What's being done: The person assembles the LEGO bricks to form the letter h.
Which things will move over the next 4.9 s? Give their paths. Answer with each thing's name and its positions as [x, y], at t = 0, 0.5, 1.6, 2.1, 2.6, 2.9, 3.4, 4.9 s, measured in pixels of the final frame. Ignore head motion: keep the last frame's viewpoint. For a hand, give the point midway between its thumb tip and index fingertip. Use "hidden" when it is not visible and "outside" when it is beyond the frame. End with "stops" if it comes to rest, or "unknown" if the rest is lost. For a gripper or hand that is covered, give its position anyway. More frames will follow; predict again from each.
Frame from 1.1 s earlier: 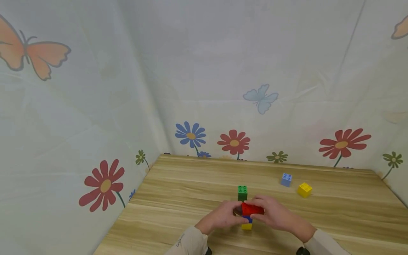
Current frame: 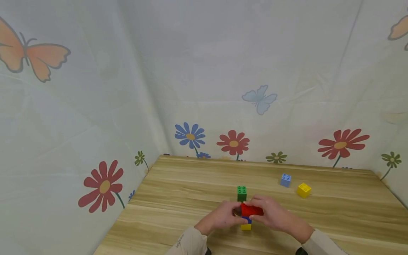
right hand: [241, 210] [241, 210] [240, 210] [240, 210] [240, 210] [240, 210] [240, 210] [240, 190]

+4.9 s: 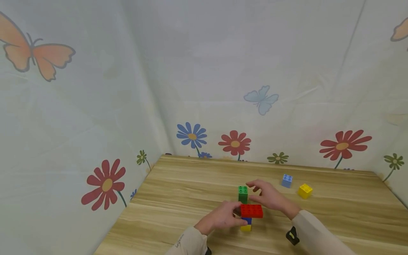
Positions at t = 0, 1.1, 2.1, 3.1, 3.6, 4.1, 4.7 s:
tall green LEGO block: [243, 194] [243, 193] [259, 197] [267, 212] [266, 215] [263, 217] [261, 219]
left hand: [243, 215] [243, 214] [244, 213] [249, 210] [251, 209] stops
right hand: [241, 189] [236, 190] [252, 195] [259, 207] [259, 210] [256, 211] [255, 213]

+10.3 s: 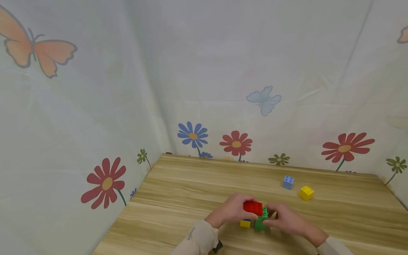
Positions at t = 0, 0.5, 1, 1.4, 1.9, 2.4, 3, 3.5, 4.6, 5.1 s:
square yellow LEGO brick: [307, 193] [307, 193] [307, 193] [307, 193] [306, 193] [306, 193] [305, 192] [300, 193] [282, 192] [273, 195]
left hand: [253, 208] [246, 209] stops
right hand: [255, 215] [260, 215] [278, 200] [289, 190] [296, 187] [298, 189] [296, 189] [292, 189] [272, 189] [263, 191]

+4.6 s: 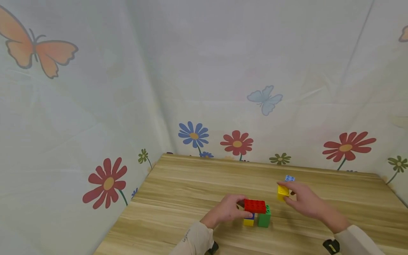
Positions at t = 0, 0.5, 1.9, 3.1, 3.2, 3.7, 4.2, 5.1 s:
square yellow LEGO brick: [283, 192] [274, 194] [251, 199] stops
right hand: [274, 189] [264, 190] [241, 196] stops

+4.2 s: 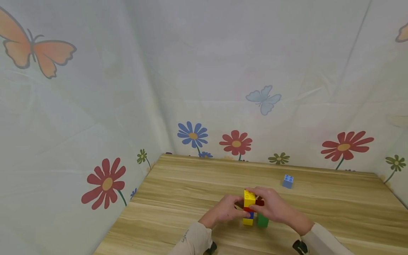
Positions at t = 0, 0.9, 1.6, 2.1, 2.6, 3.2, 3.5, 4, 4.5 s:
right hand: [242, 197] [242, 197] [242, 198] [242, 198] [241, 197] [241, 198] [242, 197] [252, 193] [267, 183]

